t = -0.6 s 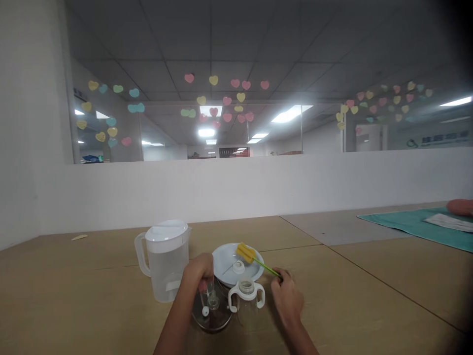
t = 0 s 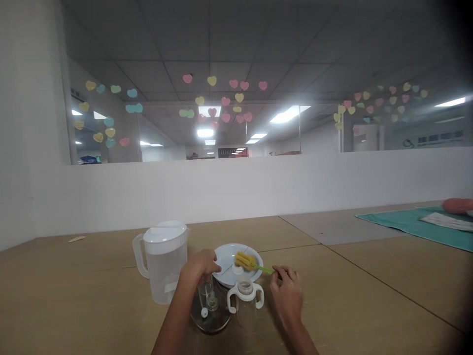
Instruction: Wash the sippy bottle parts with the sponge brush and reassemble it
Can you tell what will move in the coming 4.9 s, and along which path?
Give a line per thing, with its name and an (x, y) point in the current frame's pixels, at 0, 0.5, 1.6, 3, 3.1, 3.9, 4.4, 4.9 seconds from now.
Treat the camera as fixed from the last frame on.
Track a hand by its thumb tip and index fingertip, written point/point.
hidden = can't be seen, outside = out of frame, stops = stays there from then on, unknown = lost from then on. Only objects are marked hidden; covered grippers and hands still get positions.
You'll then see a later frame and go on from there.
yellow sponge brush with green handle: (258, 266) (261, 264) (259, 268) (255, 260) (258, 259) (272, 256) (261, 256) (258, 260)
clear sippy bottle with white handles: (245, 301) (245, 301) (245, 301) (245, 301) (245, 301) (240, 263) (223, 248) (232, 255)
white screw collar ring: (238, 268) (238, 268) (230, 257) (214, 301) stops
left hand: (218, 271)/(215, 261) (218, 272)/(217, 258) (231, 260)/(229, 255) (222, 294)/(220, 279) (223, 277)/(219, 270) (247, 268)/(246, 244) (233, 255)/(234, 241) (239, 264)/(243, 249)
right hand: (276, 271)/(271, 267) (274, 266)/(271, 261) (285, 265)/(285, 266) (281, 264)/(283, 264) (283, 265)/(285, 265) (289, 258)/(288, 259) (287, 258)/(288, 260) (277, 259)/(277, 259)

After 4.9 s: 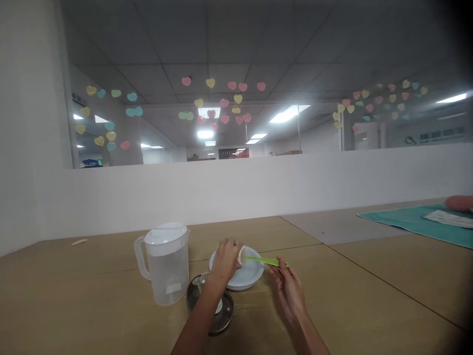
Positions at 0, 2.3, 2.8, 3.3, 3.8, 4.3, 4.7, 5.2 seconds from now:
yellow sponge brush with green handle: (255, 260) (271, 270) stops
clear sippy bottle with white handles: (233, 256) (258, 299) stops
clear nipple with weighted straw: hidden hidden hidden (206, 258) (241, 245) (246, 248) stops
right hand: (277, 260)/(277, 259) (242, 261)/(234, 261) (259, 235)/(257, 234) (267, 254)/(267, 247) (274, 247)/(276, 245) (273, 249)/(274, 248) stops

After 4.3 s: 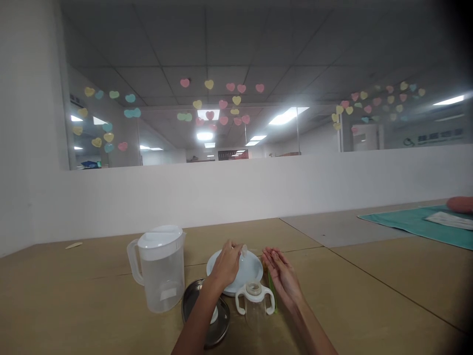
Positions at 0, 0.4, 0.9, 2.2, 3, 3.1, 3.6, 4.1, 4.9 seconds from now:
clear nipple with weighted straw: (243, 251) (244, 249) (245, 248) (250, 252) (253, 255) (252, 255) (256, 258) (252, 256) (256, 259)
left hand: (239, 251)/(246, 251) (241, 249)/(246, 247) (242, 248)/(245, 247) (245, 251)/(250, 251) (250, 256)/(254, 257) (248, 254)/(253, 254) (252, 255)/(257, 256) (247, 255)/(251, 257) (252, 257)/(256, 259)
right hand: (271, 252)/(272, 251) (268, 254)/(269, 252) (270, 255)/(270, 253) (272, 254)/(273, 253) (269, 256)/(270, 255) (265, 257)/(266, 255) (258, 259)/(258, 256) (262, 257)/(262, 256) (260, 255)/(259, 263)

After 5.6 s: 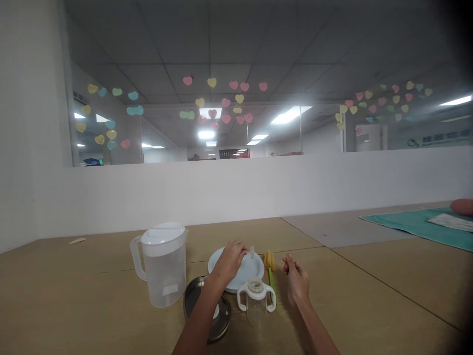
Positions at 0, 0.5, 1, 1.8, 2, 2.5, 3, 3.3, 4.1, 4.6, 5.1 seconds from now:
white screw collar ring: (216, 310) (216, 310) (216, 310) (216, 310) (216, 310) (216, 310) (216, 310) (216, 310) (213, 285) (271, 278) (278, 269)
clear nipple with weighted straw: (251, 252) (235, 254) (236, 276) (246, 239) (249, 242) (256, 255) (257, 275) (256, 283) (256, 283) hidden hidden
thin wire straw brush: (266, 256) (262, 259) (261, 261) (254, 272) (253, 271) (251, 271) stops
left hand: (246, 250)/(250, 253) (234, 251)/(239, 253) (231, 274)/(237, 277) (247, 236)/(250, 236) (251, 239)/(255, 241) (258, 257)/(263, 260) (254, 279)/(258, 278) (232, 275)/(236, 271) (208, 277)/(212, 269) (267, 272)/(266, 275) (280, 297)/(283, 293)
right hand: (287, 252)/(285, 264) (292, 255)/(288, 264) (289, 257)/(284, 262) (279, 259)/(275, 265) (279, 258)/(275, 266) (277, 259)/(273, 267) (273, 260)/(270, 268) (270, 261)/(267, 270) (276, 257)/(270, 265) (265, 273)/(265, 258) (276, 272)/(275, 269)

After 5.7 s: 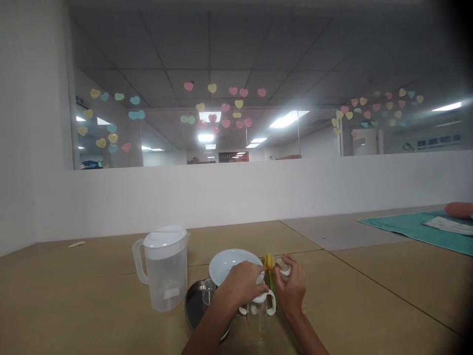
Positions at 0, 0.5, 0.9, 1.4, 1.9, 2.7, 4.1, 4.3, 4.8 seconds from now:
white screw collar ring: (284, 268) (279, 265) (278, 266) (280, 266) (279, 268) (278, 268) (254, 277) (253, 282) (251, 285)
left hand: (268, 289)/(265, 272) (264, 295)/(265, 279) (266, 298)/(263, 280) (267, 299)/(260, 280) (263, 292)/(262, 276) (261, 293)/(261, 280) (260, 298)/(261, 264) (258, 306)/(261, 277) (251, 309)/(261, 263)
right hand: (278, 264)/(281, 258) (275, 262)/(277, 258) (271, 262)/(274, 261) (274, 261)/(279, 256) (273, 262)/(276, 262) (270, 264)/(274, 263) (257, 276)/(255, 270) (258, 275)/(252, 271) (257, 275)/(248, 273)

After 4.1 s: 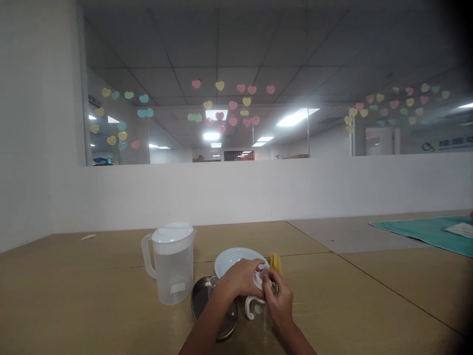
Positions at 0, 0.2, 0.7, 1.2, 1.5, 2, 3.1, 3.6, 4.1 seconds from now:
white screw collar ring: (261, 277) (260, 282) (258, 285) (259, 285) (256, 283) (259, 287) (255, 286) stops
left hand: (267, 298)/(268, 264) (265, 306)/(268, 278) (258, 309)/(268, 263) unknown
right hand: (265, 276)/(261, 270) (265, 276)/(259, 271) (264, 275)/(255, 272) (269, 279)/(265, 263) (265, 290)/(260, 279) (276, 275)/(272, 267) (254, 283)/(257, 281) (252, 288)/(254, 280) (250, 291)/(253, 274)

